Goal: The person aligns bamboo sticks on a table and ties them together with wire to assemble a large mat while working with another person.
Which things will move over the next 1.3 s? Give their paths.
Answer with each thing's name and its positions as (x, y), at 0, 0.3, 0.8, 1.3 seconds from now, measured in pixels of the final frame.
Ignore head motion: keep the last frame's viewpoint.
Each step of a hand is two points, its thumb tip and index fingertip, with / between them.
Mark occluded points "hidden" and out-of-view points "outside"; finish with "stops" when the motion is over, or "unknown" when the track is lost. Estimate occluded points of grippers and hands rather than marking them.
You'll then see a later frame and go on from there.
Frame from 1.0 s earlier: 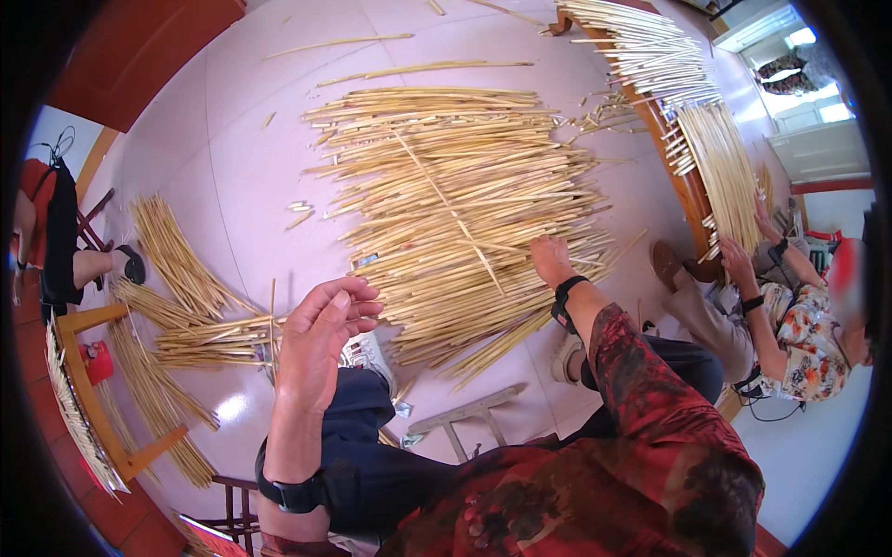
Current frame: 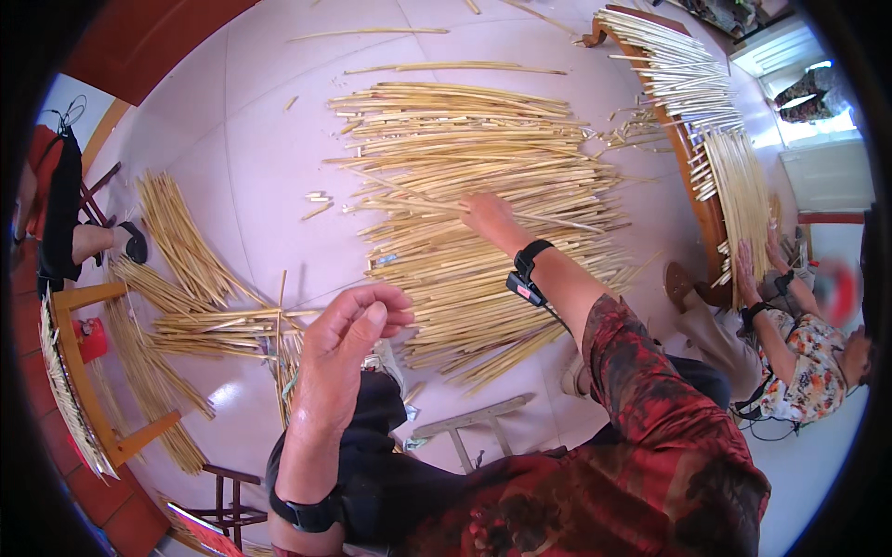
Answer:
small bunch of bamboo sticks: (467, 209) (436, 193) (545, 139) (675, 292)
left hand: (379, 306)/(397, 295) (368, 295)/(387, 281) (373, 280)/(387, 266) (384, 283)/(391, 262)
right hand: (462, 215)/(464, 207) (451, 182)/(456, 172) (504, 120)/(513, 107) (563, 121)/(569, 111)

